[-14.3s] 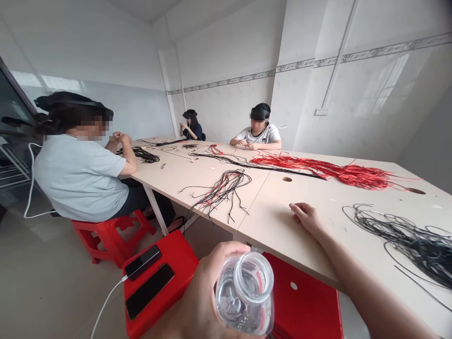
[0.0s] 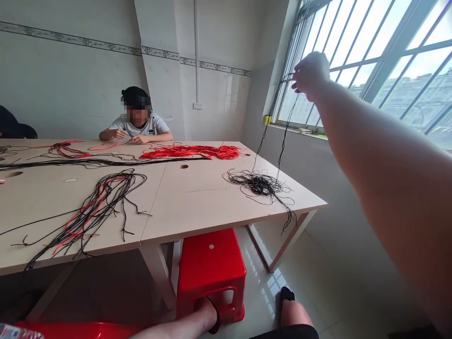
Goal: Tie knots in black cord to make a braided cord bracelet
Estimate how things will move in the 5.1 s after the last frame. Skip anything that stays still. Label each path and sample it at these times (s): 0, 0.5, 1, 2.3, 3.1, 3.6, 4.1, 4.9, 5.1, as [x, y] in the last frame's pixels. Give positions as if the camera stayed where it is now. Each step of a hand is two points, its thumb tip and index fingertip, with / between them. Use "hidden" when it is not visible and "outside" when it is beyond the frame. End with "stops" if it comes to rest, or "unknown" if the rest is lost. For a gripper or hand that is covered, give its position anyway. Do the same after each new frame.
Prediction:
black bracelet cord: [281, 85] outside hidden [263, 276] outside outside outside outside outside
right hand: [302, 69]/[298, 71] outside unknown

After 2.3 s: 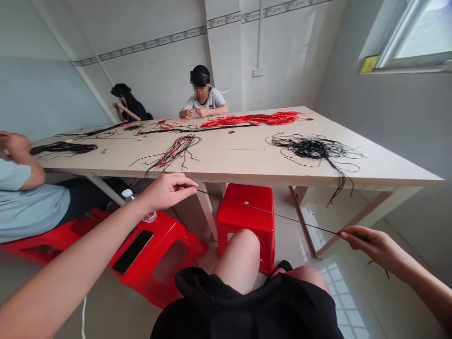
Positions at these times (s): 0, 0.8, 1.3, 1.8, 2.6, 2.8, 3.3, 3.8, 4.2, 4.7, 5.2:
black bracelet cord: [268, 213] [230, 223] [217, 236] [208, 223] [208, 248] [212, 254] [215, 260] [216, 261] [217, 259] [220, 257] [227, 251]
left hand: [196, 189]/[197, 188] [226, 218]/[224, 224] [215, 232]/[212, 238] [183, 214]/[184, 209] [174, 218]/[179, 215] [209, 254]/[213, 248] [213, 262]/[214, 264] [215, 264]/[215, 267] [216, 262]/[217, 263] [218, 258]/[217, 262] [218, 256]/[215, 261]
right hand: [341, 237]/[339, 238] [227, 234]/[225, 227] [224, 235]/[220, 243] [233, 230]/[236, 238] [217, 248]/[219, 254] [212, 259]/[213, 263] [220, 263]/[217, 267] [220, 263]/[220, 267] [220, 262]/[219, 265] [227, 257]/[226, 260] [239, 247]/[239, 251]

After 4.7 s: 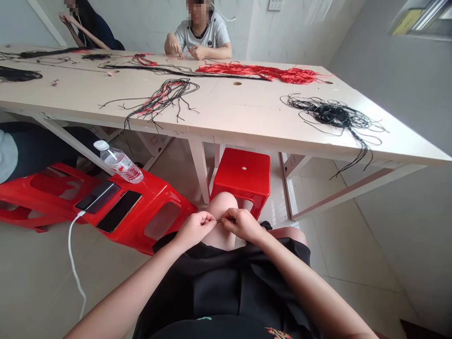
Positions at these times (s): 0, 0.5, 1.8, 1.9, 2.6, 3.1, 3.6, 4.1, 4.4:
black bracelet cord: [218, 220] [225, 215] [250, 217] [240, 220] [225, 220] [231, 228] [239, 222] [228, 223] [227, 213]
left hand: [217, 222]/[215, 225] [216, 220]/[213, 224] [220, 223]/[216, 224] [220, 223]/[216, 224] [226, 223]/[223, 224] [228, 229]/[225, 230] [228, 229]/[223, 228] [227, 223]/[223, 224] [224, 214]/[222, 216]
right hand: [225, 221]/[224, 224] [237, 212]/[237, 215] [300, 213]/[299, 215] [291, 210]/[288, 210] [227, 225]/[224, 224] [235, 229]/[235, 231] [253, 222]/[253, 224] [233, 210]/[238, 193] [233, 199]/[238, 185]

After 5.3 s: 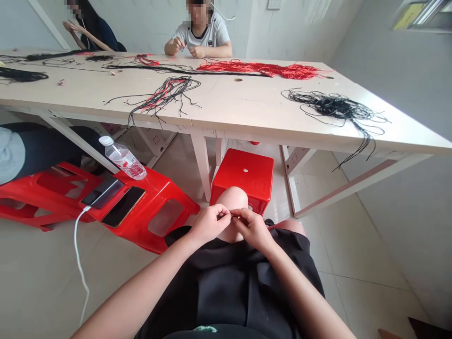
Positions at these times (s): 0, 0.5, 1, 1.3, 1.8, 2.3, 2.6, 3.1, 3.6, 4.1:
black bracelet cord: [232, 216] [235, 215] [228, 211] [229, 203] [228, 196] [228, 194] stops
left hand: [231, 215]/[231, 220] [225, 216]/[223, 220] [227, 211]/[225, 216] [228, 203]/[224, 208] [229, 199]/[223, 201] [228, 195]/[222, 198] [229, 196]/[223, 198] [229, 194]/[224, 197] [229, 194]/[228, 197] [225, 196]/[228, 193]
right hand: [235, 219]/[228, 214] [253, 217]/[245, 214] [231, 199]/[236, 184] [234, 183]/[241, 171] [228, 174]/[237, 165] [224, 171]/[234, 163] [224, 170]/[234, 163] [225, 166]/[233, 166] stops

